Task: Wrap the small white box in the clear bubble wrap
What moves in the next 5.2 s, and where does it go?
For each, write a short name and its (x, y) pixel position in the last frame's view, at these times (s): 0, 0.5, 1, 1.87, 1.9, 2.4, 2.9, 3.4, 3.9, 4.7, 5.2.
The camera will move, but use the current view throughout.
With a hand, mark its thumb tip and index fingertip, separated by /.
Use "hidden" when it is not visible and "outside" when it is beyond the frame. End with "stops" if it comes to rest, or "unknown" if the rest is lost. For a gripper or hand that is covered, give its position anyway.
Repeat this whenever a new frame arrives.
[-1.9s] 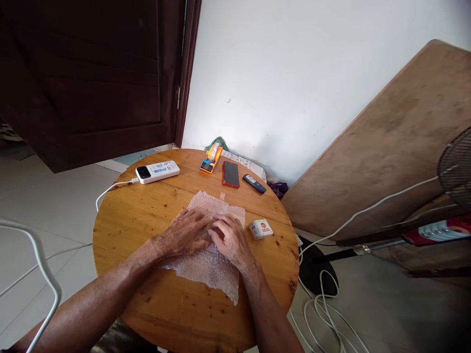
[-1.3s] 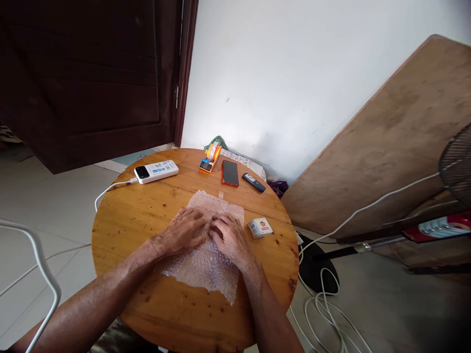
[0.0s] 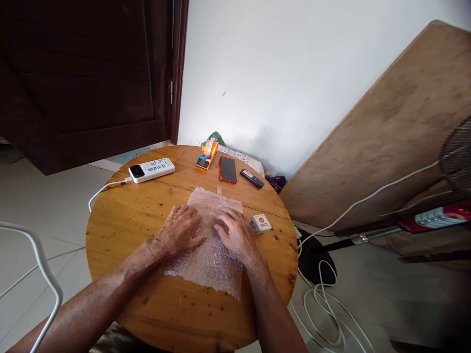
small white box: (261, 224) (261, 215) (217, 230) (214, 233) stops
clear bubble wrap sheet: (210, 242) (208, 241) (208, 242) (208, 242) (208, 242) (211, 225) (214, 219) (214, 225) (215, 225) (210, 220) (212, 219)
left hand: (203, 235)/(201, 224) (211, 260)/(213, 233) (190, 225)/(202, 212) (194, 224)/(200, 227) (194, 224)/(200, 227) (202, 215)/(202, 215) (204, 222)/(205, 214) (210, 229)/(209, 224) (210, 228)/(209, 229) (191, 219)/(181, 219) (197, 220)/(186, 225)
right hand: (219, 223)/(215, 221) (261, 215)/(263, 208) (218, 238)/(212, 214) (220, 241)/(213, 224) (221, 243)/(215, 226) (225, 255)/(219, 260) (221, 224)/(220, 230) (219, 231)/(220, 235) (225, 225)/(222, 225) (214, 233)/(202, 228) (214, 234)/(201, 229)

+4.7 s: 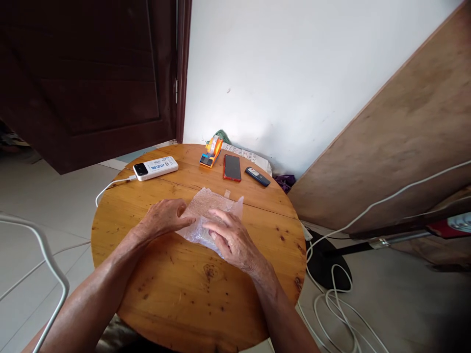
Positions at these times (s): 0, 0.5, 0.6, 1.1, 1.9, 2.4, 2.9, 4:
clear bubble wrap sheet: (212, 219) (213, 218) (217, 216) (223, 219) (226, 226) (226, 227) (225, 227) (218, 221)
left hand: (192, 217)/(183, 217) (198, 219)/(187, 223) (203, 220)/(194, 225) (205, 237)/(212, 237) (209, 243)/(216, 241) (212, 237)/(219, 237) (213, 234)/(212, 240) (214, 234)/(215, 238)
right hand: (216, 232)/(203, 226) (216, 233)/(202, 228) (215, 232)/(202, 227) (213, 233)/(212, 216) (225, 233)/(217, 212) (221, 231)/(214, 221) (238, 228)/(233, 218) (220, 225)/(222, 209)

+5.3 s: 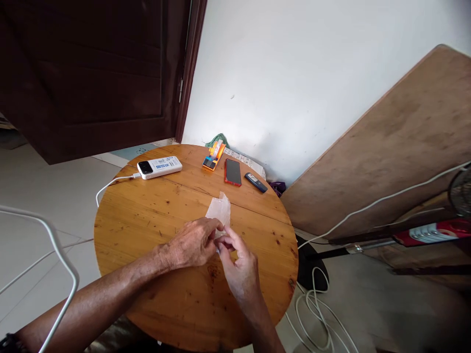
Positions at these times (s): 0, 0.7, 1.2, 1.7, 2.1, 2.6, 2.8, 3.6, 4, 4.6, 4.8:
clear bubble wrap sheet: (219, 221) (220, 223) (219, 225) (220, 225) (220, 225) (221, 220) (222, 218) (221, 226) (220, 235) (218, 245) (219, 243)
left hand: (211, 241)/(222, 233) (219, 238)/(219, 240) (217, 241)/(218, 242) (218, 243)/(228, 232) (219, 243)/(226, 235) (217, 241)/(226, 233) (216, 239)/(224, 229) (214, 235)/(212, 212) (215, 235)/(218, 224) (215, 245)/(214, 240) (216, 245)/(216, 238)
right hand: (223, 245)/(222, 225) (231, 258)/(224, 243) (229, 221)/(216, 216) (228, 213)/(222, 213) (227, 212)/(228, 208) (224, 211)/(223, 213) (225, 209)/(224, 212) (226, 228)/(222, 227) (226, 237)/(219, 233) (222, 248)/(215, 242) (223, 245)/(216, 240)

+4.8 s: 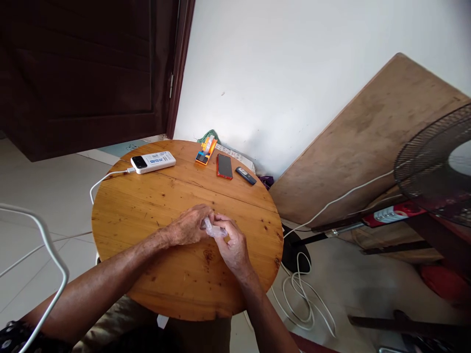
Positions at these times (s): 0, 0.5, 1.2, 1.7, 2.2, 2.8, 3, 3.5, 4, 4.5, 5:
clear bubble wrap sheet: (213, 228) (207, 224) (208, 221) (209, 223) (209, 223) (209, 223) (208, 223) (206, 224) stops
left hand: (211, 231)/(211, 225) (204, 222)/(205, 220) (207, 220)/(211, 203) (207, 220)/(214, 213) (205, 219)/(213, 213) (209, 218)/(212, 212) (209, 216)/(211, 209) (209, 214)/(209, 209) (203, 215)/(206, 211) stops
right hand: (217, 230)/(211, 226) (203, 240)/(207, 216) (210, 220)/(208, 213) (214, 206)/(211, 209) (221, 206)/(222, 200) (219, 207)/(219, 201) (218, 209)/(217, 203) (218, 216)/(214, 210) (213, 220)/(207, 217) (210, 225)/(201, 223) (216, 223)/(215, 205)

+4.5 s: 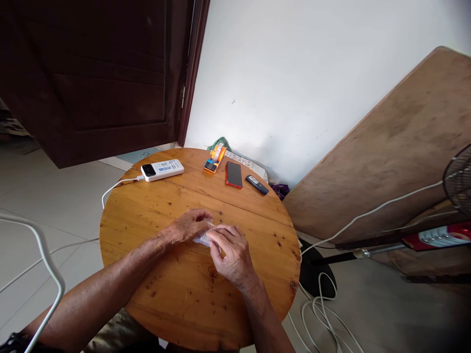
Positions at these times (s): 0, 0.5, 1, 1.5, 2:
right hand: (215, 239)/(205, 237) (222, 237)/(221, 217) (215, 242)/(213, 218) (221, 238)/(218, 222) (222, 236)/(215, 227)

